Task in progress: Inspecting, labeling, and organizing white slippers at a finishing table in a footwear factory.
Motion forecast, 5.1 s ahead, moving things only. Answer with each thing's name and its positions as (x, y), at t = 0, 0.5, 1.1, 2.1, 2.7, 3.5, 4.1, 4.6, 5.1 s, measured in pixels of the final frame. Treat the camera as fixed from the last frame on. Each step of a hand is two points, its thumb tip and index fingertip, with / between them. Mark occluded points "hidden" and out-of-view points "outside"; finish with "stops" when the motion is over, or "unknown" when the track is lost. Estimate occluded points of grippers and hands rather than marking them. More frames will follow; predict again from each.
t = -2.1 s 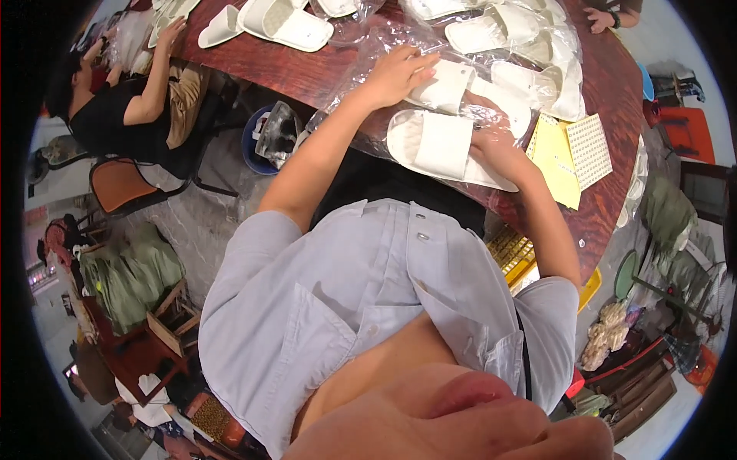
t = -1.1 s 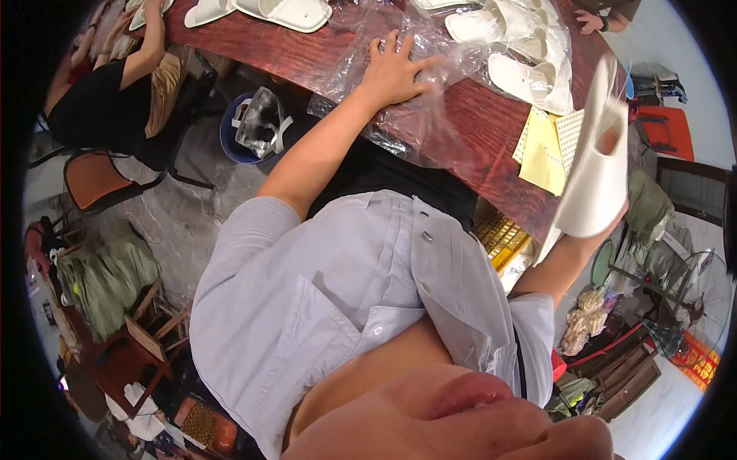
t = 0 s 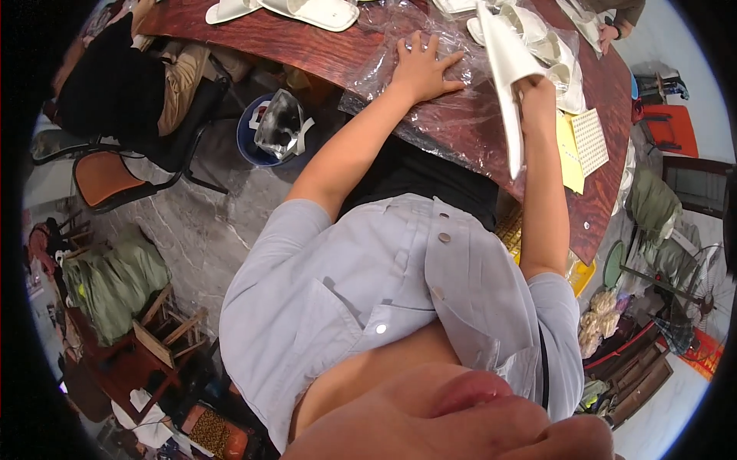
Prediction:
pair of white slippers: (510, 78) (481, 106) (467, 103) (475, 113) stops
clear plastic bag: (426, 86) (415, 82) (407, 64) stops
left hand: (463, 87)/(463, 54) (442, 56)/(445, 36) (431, 43)/(436, 23) (483, 115)/(497, 102) (491, 119)/(499, 105) (494, 121)/(504, 107) (495, 122)/(502, 107) (490, 118)/(501, 103) (493, 108)/(504, 95)
right hand: (515, 75)/(510, 74) (497, 124)/(488, 107) (510, 127)/(503, 116) (525, 130)/(529, 127) (531, 131)/(534, 129) (530, 134)/(535, 128) (535, 128)/(539, 124) (548, 116)/(550, 113) (506, 132)/(503, 121)

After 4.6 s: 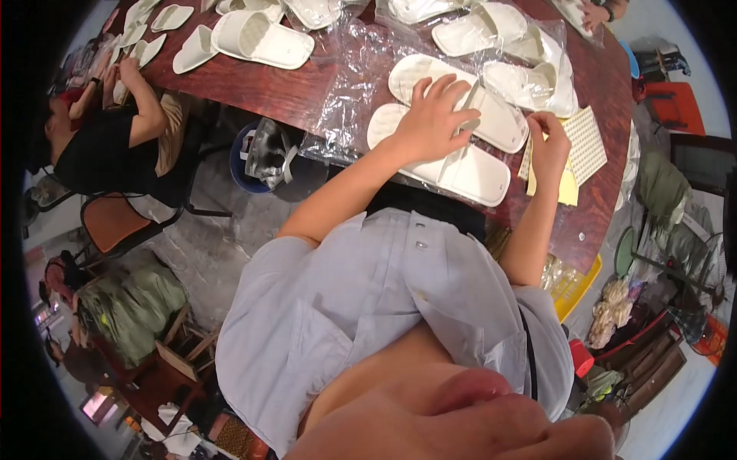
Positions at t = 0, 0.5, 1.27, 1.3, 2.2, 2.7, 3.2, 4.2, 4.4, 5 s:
pair of white slippers: (451, 129) (446, 131) (493, 115) (498, 113) outside outside hidden hidden hidden hidden
clear plastic bag: (368, 92) (368, 92) (393, 98) (394, 97) (410, 107) (409, 107) (420, 117) hidden hidden hidden
pair of white slippers: outside outside outside outside outside outside outside (422, 130) (420, 124) (417, 121)
clear plastic bag: outside outside outside outside outside outside outside (440, 133) stops
left hand: (466, 134)/(477, 116) (467, 124)/(478, 107) (431, 88)/(430, 74) (434, 89)/(432, 75) (482, 170)/(492, 140) (481, 175)/(493, 144) (482, 177)/(494, 146) (497, 215)/(516, 203) (501, 248)/(524, 242) (364, 84)/(352, 70)
right hand: (532, 121)/(534, 117) (485, 146)/(480, 135) (516, 132)/(509, 118) (522, 130)/(516, 114) outside outside outside (519, 91)/(501, 70) (513, 84)/(499, 65) (504, 177)/(501, 158)

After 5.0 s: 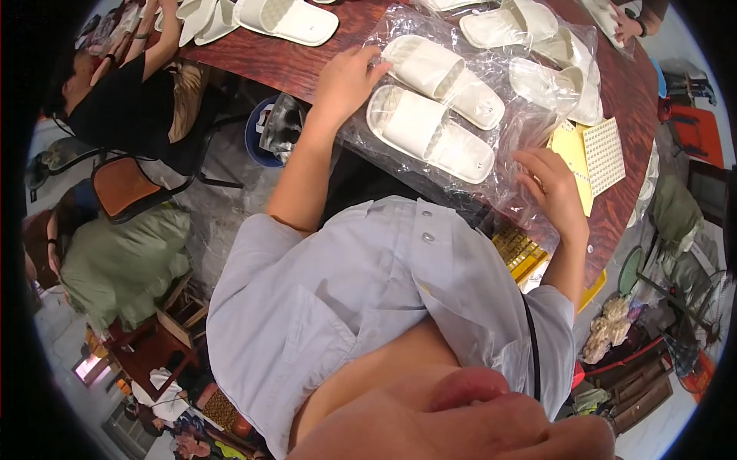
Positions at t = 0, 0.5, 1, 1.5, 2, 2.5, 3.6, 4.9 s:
pair of white slippers: (438, 108) (437, 106) (418, 107) (412, 110) (413, 105) (411, 116) (450, 112) (488, 98)
clear plastic bag: (458, 121) (458, 118) (440, 115) (439, 120) (444, 114) (442, 125) (429, 87) (454, 90)
left hand: (388, 66)/(377, 51) (375, 68)/(367, 64) (358, 53)/(357, 45) (374, 65)/(373, 43) (376, 64)/(374, 38) (376, 66)/(376, 41) outside (398, 4)/outside
right hand: (520, 176)/(519, 156) (529, 178)/(539, 159) (491, 195)/(482, 167) (515, 155)/(506, 126) (527, 165)/(517, 141) (479, 196)/(466, 172) (448, 133)/(465, 100) (479, 106)/(475, 102)

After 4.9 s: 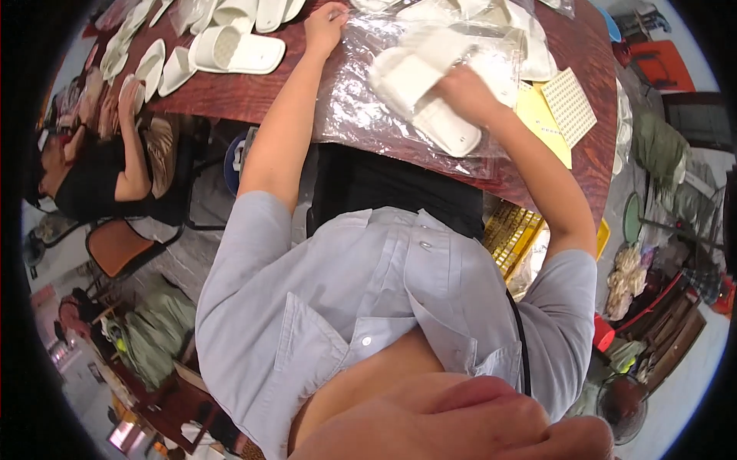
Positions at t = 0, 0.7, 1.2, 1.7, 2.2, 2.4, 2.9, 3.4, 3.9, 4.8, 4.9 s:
pair of white slippers: (443, 83) (497, 100) (561, 102) (350, 109) (447, 59) (445, 70) (432, 79) (443, 74) stops
clear plastic bag: (415, 86) (377, 91) (390, 95) (436, 61) (356, 91) (349, 96) stops
left hand: (345, 17)/(342, 12) (452, 78)/(453, 41) (460, 130)/(467, 93) (466, 125)/(466, 90) (451, 135)/(447, 109) (400, 102)/(395, 86) (350, 88)/(350, 65) (434, 83)/(447, 50) (446, 85)/(456, 50) stops
right hand: (440, 95)/(436, 92) (492, 109)/(494, 111) (574, 118)/(574, 107) (376, 124)/(368, 115) (445, 71)/(442, 66) (442, 73)/(441, 67) (484, 99)/(477, 86) (468, 136)/(462, 121) (463, 130)/(461, 121) (464, 132)/(466, 125) (465, 133)/(467, 128)

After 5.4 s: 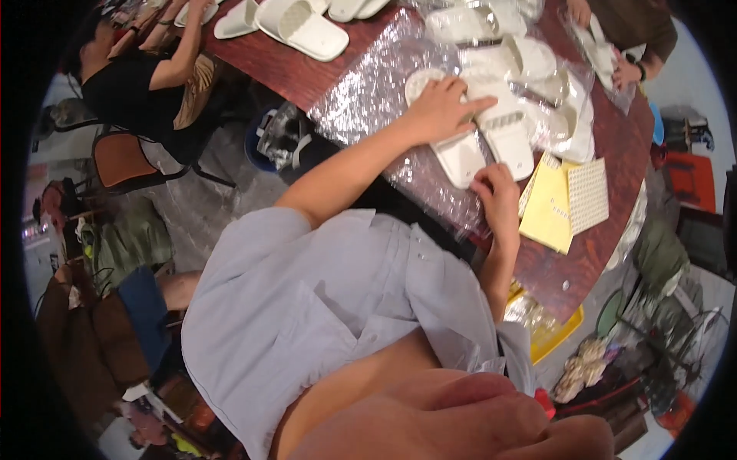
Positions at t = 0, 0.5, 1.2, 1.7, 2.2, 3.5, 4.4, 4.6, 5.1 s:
pair of white slippers: (474, 127) (473, 131) (473, 128) (475, 128) (475, 126) (474, 124) (473, 122) (477, 103) (302, 41)
left hand: (473, 128)/(495, 104) (473, 127)/(495, 99) (472, 124)/(497, 103) (471, 128)/(495, 105) (469, 128)/(495, 104) (469, 128)/(495, 104) (482, 118)/(475, 77) (483, 105)/(480, 60) (295, 30)/(278, 16)
right hand: (476, 188)/(482, 181) (483, 183)/(486, 175) (471, 177)/(475, 171) (468, 176)/(472, 173) (466, 175)/(472, 170) (469, 181)/(473, 175) (475, 190)/(485, 179) stops

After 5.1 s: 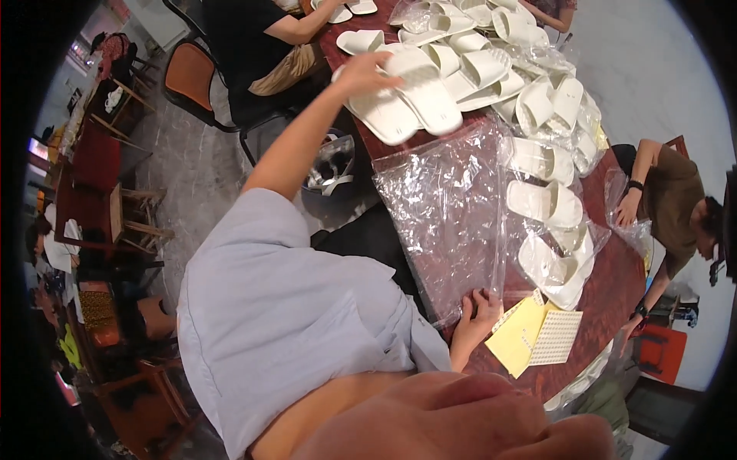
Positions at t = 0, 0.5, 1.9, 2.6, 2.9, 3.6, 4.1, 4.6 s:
pair of white slippers: (400, 98) (374, 19) hidden hidden hidden hidden hidden hidden
pair of white slippers: hidden hidden hidden (477, 252) (477, 251) (470, 233) (441, 220) (438, 217)
clear plastic bag: hidden hidden hidden (485, 263) (484, 264) (477, 249) (455, 239) (447, 234)
left hand: (401, 85)/(395, 64) (404, 5)/outside unknown
right hand: (465, 300)/(477, 294) (464, 311)/(480, 306) (469, 295)/(478, 287) (519, 328)/(531, 323) (509, 303)/(534, 287) (520, 281)/(525, 271) (516, 300)/(520, 301) (483, 306)/(485, 289)

